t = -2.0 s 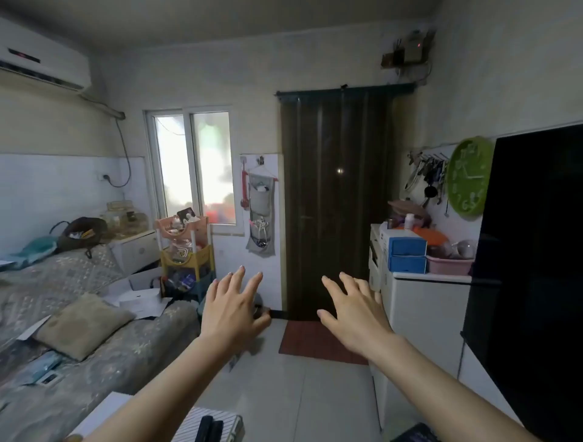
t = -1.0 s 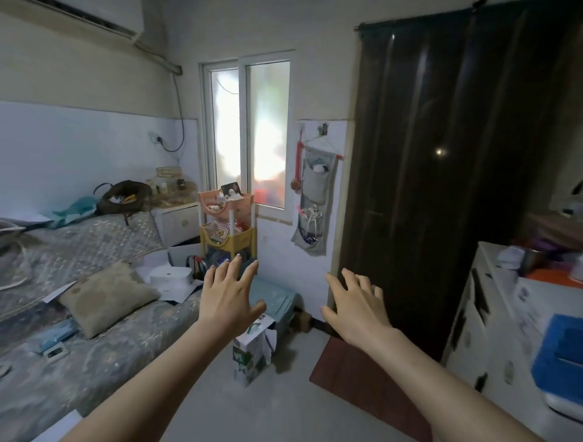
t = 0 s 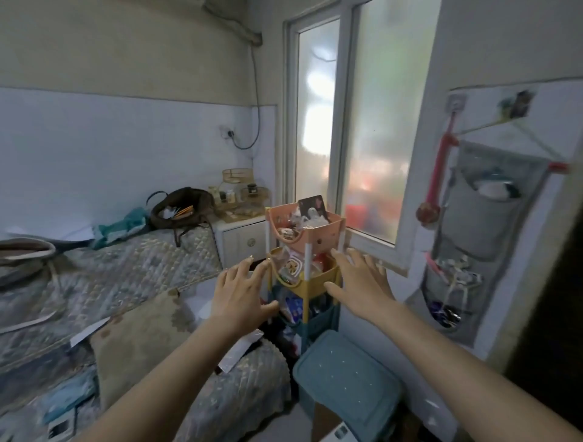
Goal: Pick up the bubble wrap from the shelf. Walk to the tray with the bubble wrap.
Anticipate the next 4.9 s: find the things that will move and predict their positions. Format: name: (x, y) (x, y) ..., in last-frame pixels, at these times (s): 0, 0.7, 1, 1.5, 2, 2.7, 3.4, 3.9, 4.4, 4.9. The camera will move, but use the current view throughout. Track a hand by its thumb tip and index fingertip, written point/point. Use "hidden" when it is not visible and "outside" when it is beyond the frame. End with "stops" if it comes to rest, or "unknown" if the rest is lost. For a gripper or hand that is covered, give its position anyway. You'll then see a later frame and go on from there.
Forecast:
clear plastic bag (bubble wrap): (315, 221) (315, 221) (315, 221) (315, 221) (307, 206) (334, 221) outside hidden hidden hidden
left hand: (280, 298)/(268, 254) (275, 220)/(273, 202) (293, 216)/(293, 201) (318, 221)/(321, 208) (309, 199)/(310, 198) (345, 216)/(347, 218) outside unknown
right hand: (326, 278)/(333, 246) (302, 223)/(310, 208) (312, 217)/(320, 206) (319, 221)/(321, 212) (314, 202)/(315, 200) (341, 205)/(345, 199) outside unknown

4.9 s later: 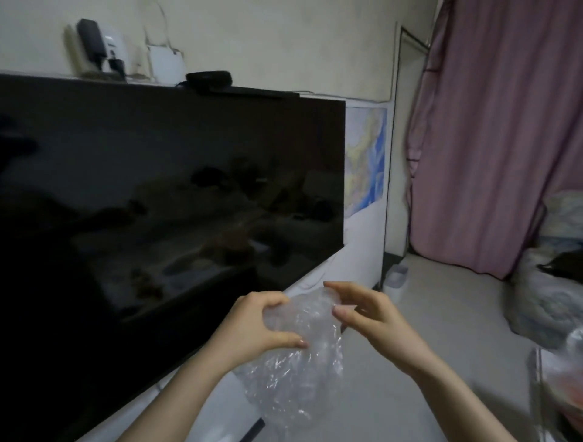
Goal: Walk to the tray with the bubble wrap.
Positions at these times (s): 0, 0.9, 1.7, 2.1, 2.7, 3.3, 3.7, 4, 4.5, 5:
clear plastic bag (bubble wrap): (296, 363) (397, 235) (450, 195) (454, 187) (430, 174) (420, 172) (411, 170) stops
left hand: (314, 349)/(296, 320) (383, 231)/(385, 215) (457, 179)/(454, 183) (451, 170)/(449, 177) (416, 166)/(414, 167) (418, 160)/(415, 162) (409, 167)/(396, 163) (404, 164)/(403, 165) (407, 162)/(408, 162) (405, 160)/(407, 162)
right hand: (329, 306)/(320, 287) (423, 214)/(422, 214) (465, 180)/(465, 175) (472, 172)/(473, 175) (450, 163)/(450, 161) (418, 165)/(412, 161) (409, 161)/(410, 160) (405, 162)/(407, 161) (416, 160)/(407, 157) (413, 167)/(406, 164)

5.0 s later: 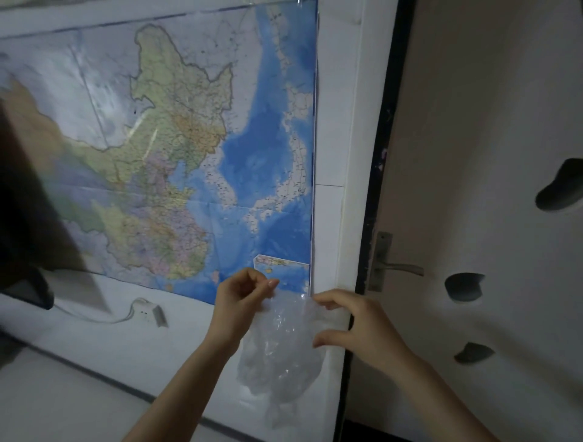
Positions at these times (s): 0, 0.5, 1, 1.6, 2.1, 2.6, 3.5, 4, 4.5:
clear plastic bag (bubble wrap): (284, 351) (287, 354) (280, 342) (280, 349) (269, 361) (299, 344) (307, 384) (288, 374) (313, 370)
left hand: (278, 279)/(271, 290) (278, 301)/(275, 305) (263, 278)/(267, 293) (241, 283)/(242, 299) (272, 305)/(258, 302) (251, 340)/(253, 320) (258, 322)/(253, 321) (262, 309)/(254, 309) (279, 346)/(270, 314)
right hand: (307, 343)/(309, 299) (316, 299)/(316, 297) (325, 300)/(331, 277) (346, 289)/(339, 293) (270, 325)/(283, 276) (326, 299)/(322, 293) (338, 323)/(338, 287) (330, 346)/(336, 344) (350, 331)/(353, 337)

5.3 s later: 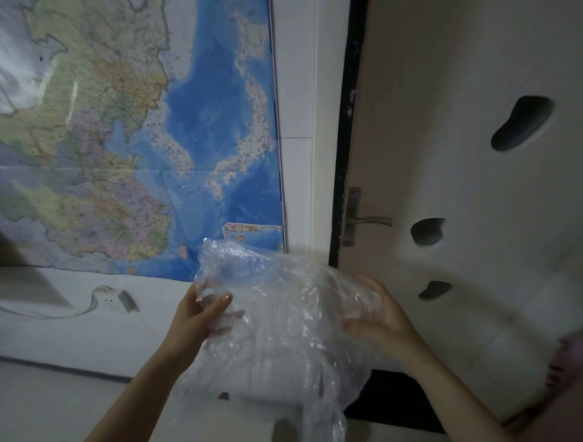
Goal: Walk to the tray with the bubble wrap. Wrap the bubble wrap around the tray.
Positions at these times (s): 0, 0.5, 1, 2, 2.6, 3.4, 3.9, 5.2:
clear plastic bag (bubble wrap): (282, 333) (286, 352) (293, 360) (300, 435) outside outside outside outside
left hand: (234, 296)/(226, 278) (213, 324)/(214, 299) (243, 363)/(227, 298) (276, 431)/(266, 387) outside/(282, 421) outside/(276, 429) (289, 436)/(289, 421) (287, 437)/(281, 414)
right hand: (335, 329)/(350, 277) (363, 299)/(351, 271) (352, 314)/(344, 295) (335, 417)/(332, 389) outside/(325, 419) outside/(320, 432) outside/(315, 436) outside/(325, 433)

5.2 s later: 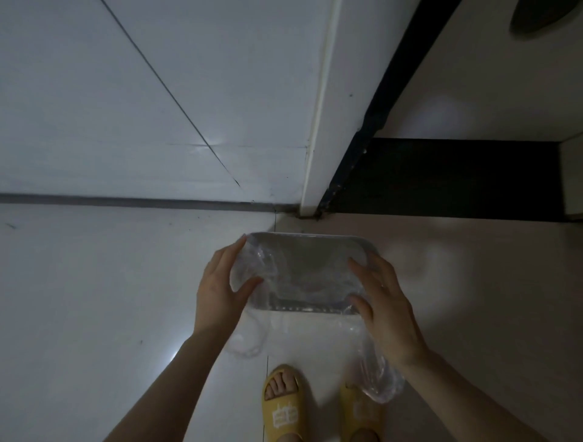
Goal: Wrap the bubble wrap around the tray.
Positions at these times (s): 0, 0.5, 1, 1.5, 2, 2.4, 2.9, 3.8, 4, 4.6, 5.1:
clear plastic bag (bubble wrap): (310, 301) (307, 302) (307, 297) (309, 296) (300, 292) (294, 297) (306, 292) (305, 294) (310, 290) (313, 283) (327, 283)
left hand: (262, 274)/(243, 236) (271, 320)/(243, 254) (264, 336)/(255, 267) (271, 333)/(262, 262) (234, 283)/(231, 283) (216, 230)/(210, 240) (230, 230)/(221, 240) (323, 231)/(324, 207) (324, 237)/(323, 229) (340, 221)/(336, 222) (347, 254)/(345, 210)
right hand: (352, 295)/(349, 260) (332, 317)/(341, 272) (345, 347)/(345, 275) (344, 338)/(348, 265) (272, 272)/(267, 242) (255, 233)/(268, 233) (262, 221)/(271, 220) (345, 277)/(363, 257) (354, 270)/(364, 268) (382, 237)/(387, 247) (396, 269)/(409, 233)

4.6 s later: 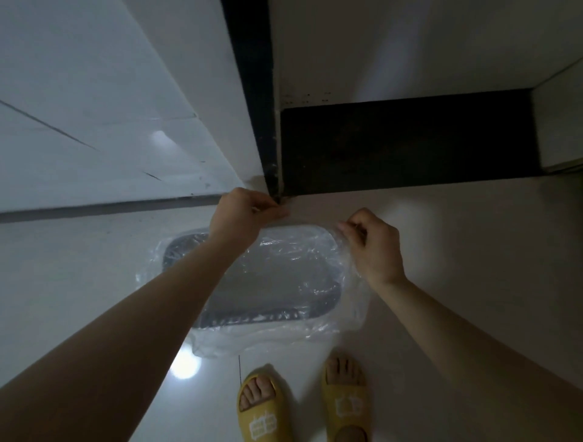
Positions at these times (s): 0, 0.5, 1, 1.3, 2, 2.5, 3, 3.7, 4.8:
clear plastic bag (bubble wrap): (262, 287) (269, 290) (261, 285) (259, 285) (238, 287) (244, 277) (259, 271) stops
left hand: (287, 209)/(283, 210) (294, 249)/(287, 195) (280, 331)/(302, 223) (253, 346)/(254, 226) (191, 343)/(158, 238) (201, 320)/(166, 227) (214, 328)/(199, 226) (199, 342)/(182, 221) (215, 326)/(216, 230)
right hand: (339, 221)/(346, 232) (350, 262)/(366, 214) (319, 318)/(337, 237) (330, 322)/(350, 234) (245, 334)/(190, 246) (256, 332)/(212, 223) (332, 324)/(297, 227) (328, 330)/(318, 208) (292, 324)/(253, 243)

